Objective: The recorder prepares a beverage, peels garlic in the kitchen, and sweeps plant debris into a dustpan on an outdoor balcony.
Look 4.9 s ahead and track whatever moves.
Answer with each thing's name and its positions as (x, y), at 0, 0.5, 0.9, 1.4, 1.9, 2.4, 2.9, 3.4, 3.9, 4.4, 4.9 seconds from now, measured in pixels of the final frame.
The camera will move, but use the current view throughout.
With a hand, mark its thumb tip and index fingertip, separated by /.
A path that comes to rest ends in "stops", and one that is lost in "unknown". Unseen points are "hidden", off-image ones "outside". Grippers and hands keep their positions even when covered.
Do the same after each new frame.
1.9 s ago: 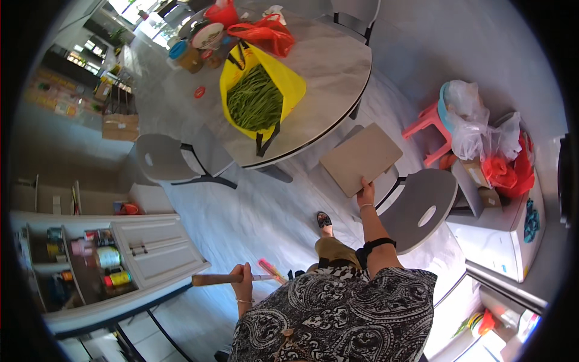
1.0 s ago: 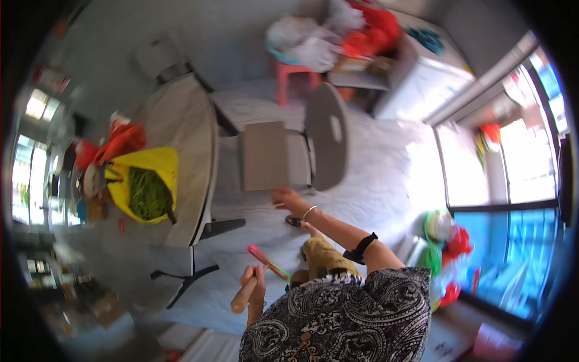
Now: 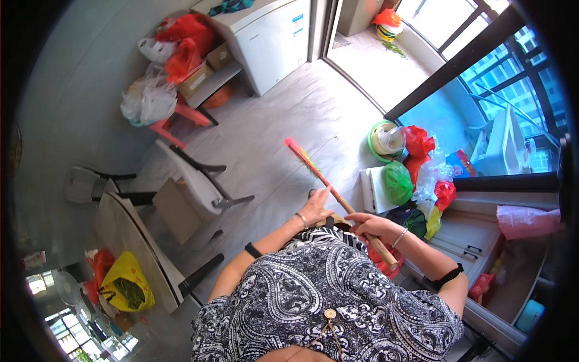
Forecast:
red broom with pink and green bristles: (333, 192) (359, 109) (383, 67) (371, 76) (383, 55) (401, 38) (393, 26) (386, 30) (422, 49) (398, 24) (413, 32)
left hand: (330, 210)/(328, 184) (277, 171)/(269, 160) (258, 136)/(252, 130) (281, 79)/(278, 73) (308, 62)/(308, 58) (312, 46)/(312, 44) (323, 30)/(322, 29) (335, 37)/(332, 37) (336, 39)/(332, 41) (352, 31)/(349, 33) (354, 26)/(350, 28)
right hand: (357, 232)/(344, 216) (375, 104)/(368, 102) (388, 86)/(384, 80) (385, 87)/(383, 89) (393, 54)/(391, 53) (403, 44)/(403, 46) (395, 31)/(396, 32) (395, 43)/(395, 43) (445, 61)/(441, 59) (422, 35)/(417, 35) (437, 42)/(434, 42)

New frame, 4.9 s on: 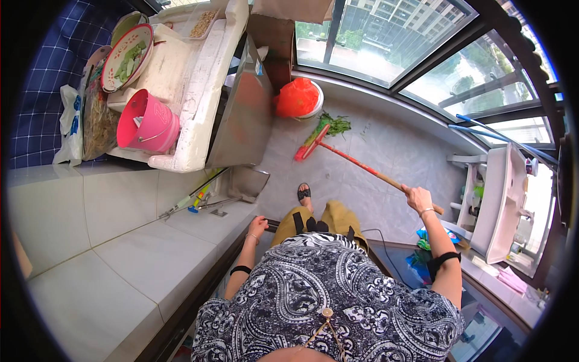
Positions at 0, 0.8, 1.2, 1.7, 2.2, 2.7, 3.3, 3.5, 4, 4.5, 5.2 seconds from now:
red broom with pink and green bristles: (362, 167) (393, 140) (402, 128) (390, 112) (417, 141) (422, 124) (430, 144) (434, 155) (437, 158) (429, 150) (419, 135)
left hand: (266, 218)/(264, 215) (301, 212)/(298, 210) (319, 209)/(311, 205) (307, 190)/(298, 184) (315, 210)/(306, 204) (321, 184)/(314, 177) (311, 200)/(304, 196) (315, 183)/(309, 178) (314, 195)/(308, 191) (321, 196)/(315, 192) (320, 206)/(314, 202)
right hand: (408, 190)/(403, 184) (436, 156)/(430, 151) (438, 139)/(433, 136) (424, 114)/(421, 114) (461, 156)/(458, 152) (469, 156)/(466, 148) (479, 190)/(476, 181) (471, 196)/(469, 188) (472, 205)/(471, 198) (467, 195)/(465, 186) (466, 176)/(460, 170)

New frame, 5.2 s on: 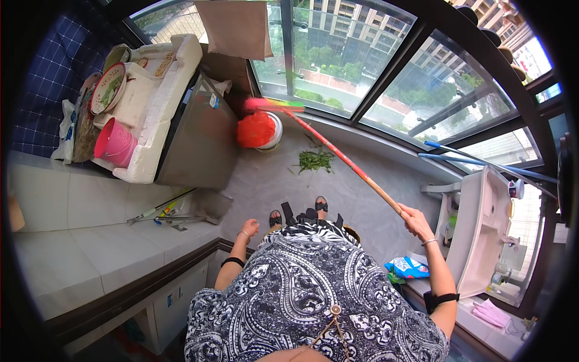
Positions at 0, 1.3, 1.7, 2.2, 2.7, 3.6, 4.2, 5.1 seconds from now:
red broom with pink and green bristles: (346, 161) (401, 189) (380, 200) (401, 200) (364, 217) (369, 209) (416, 218) (422, 217)
left hand: (258, 221)/(256, 217) (266, 206)/(264, 201) (260, 213)/(259, 209) (260, 212)/(259, 208) (256, 209)/(255, 205) (248, 212)/(246, 207) (244, 212)/(243, 207) (250, 216)/(249, 210)
right hand: (403, 210)/(399, 202) (410, 257)/(415, 249) (394, 270)/(400, 260) (392, 255)/(402, 244) (377, 272)/(383, 262) (358, 241)/(363, 236) (408, 231)/(406, 231) (408, 225)/(408, 230)

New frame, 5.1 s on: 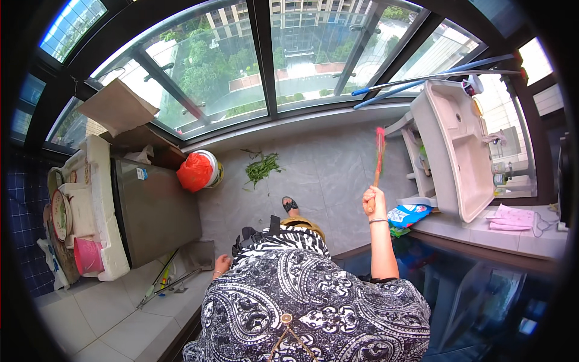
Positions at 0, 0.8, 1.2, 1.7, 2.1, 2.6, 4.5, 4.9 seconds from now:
red broom with pink and green bristles: (378, 167) (346, 148) (295, 177) (275, 190) (261, 200) (247, 195) (278, 215) (315, 184)
long-handled metal dustpan: (199, 256) (199, 256) (199, 256) (199, 256) (199, 256) (199, 256) (215, 250) (224, 237)
left hand: (229, 256)/(226, 251) (230, 269)/(226, 266) (229, 267)/(226, 265) (214, 287)/(212, 285) (192, 293)/(184, 300) (178, 288)/(166, 294) (188, 296)/(190, 296) (195, 268)/(196, 267)
right hand: (370, 183)/(372, 188) (333, 160)/(332, 159) (320, 215)/(323, 199) (311, 222)/(312, 203) (300, 236)/(297, 215) (286, 227)/(279, 209) (336, 216)/(326, 210) (377, 195)/(373, 191)

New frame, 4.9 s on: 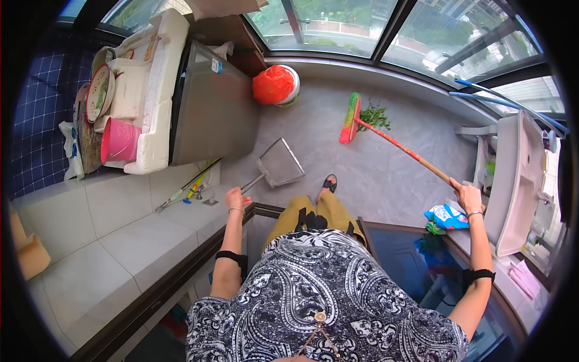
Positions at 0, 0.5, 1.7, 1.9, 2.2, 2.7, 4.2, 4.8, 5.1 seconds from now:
red broom with pink and green bristles: (404, 148) (412, 147) (389, 183) (351, 194) (346, 194) (370, 145) (366, 167) (345, 197) (346, 154)
long-handled metal dustpan: (280, 164) (317, 139) (333, 141) (334, 140) (330, 145) (323, 141) (316, 148) (313, 145) (305, 149)
left hand: (238, 186)/(239, 184) (289, 141)/(292, 144) (324, 134)/(326, 135) (326, 137)/(327, 137) (314, 139)/(313, 139) (308, 141)/(306, 141) (299, 159)/(293, 160) (292, 158)/(288, 161) (274, 174)/(271, 176)
right hand: (456, 189)/(454, 183) (423, 198)/(423, 191) (358, 236)/(375, 224) (328, 265)/(344, 249) (337, 281)/(351, 259) (362, 207)/(372, 189) (355, 243)/(367, 222) (349, 286)/(358, 265) (353, 226)/(358, 203)

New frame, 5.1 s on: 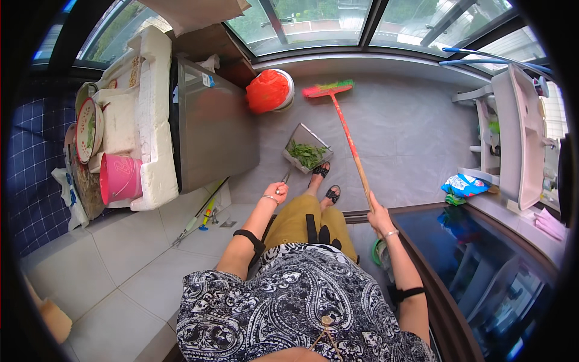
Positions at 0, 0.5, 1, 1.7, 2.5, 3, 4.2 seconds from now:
red broom with pink and green bristles: (351, 145) (366, 197) (396, 194) (369, 207) (330, 210) (370, 203) (393, 199)
long-handled metal dustpan: (307, 148) (292, 174) (312, 159) (318, 159) (304, 155) (303, 155) (328, 139)
left hand: (283, 180)/(280, 183) (272, 193)/(268, 196) (302, 177)/(298, 178) (293, 171)/(288, 174) (287, 166)/(282, 168) (284, 167)/(280, 169) (296, 142)/(290, 144)
right hand: (373, 215)/(373, 192) (395, 272)/(394, 253) (384, 261)/(397, 244) (369, 278)/(381, 259) (348, 285)/(355, 264) (359, 268)/(370, 250) (365, 248)/(375, 237)

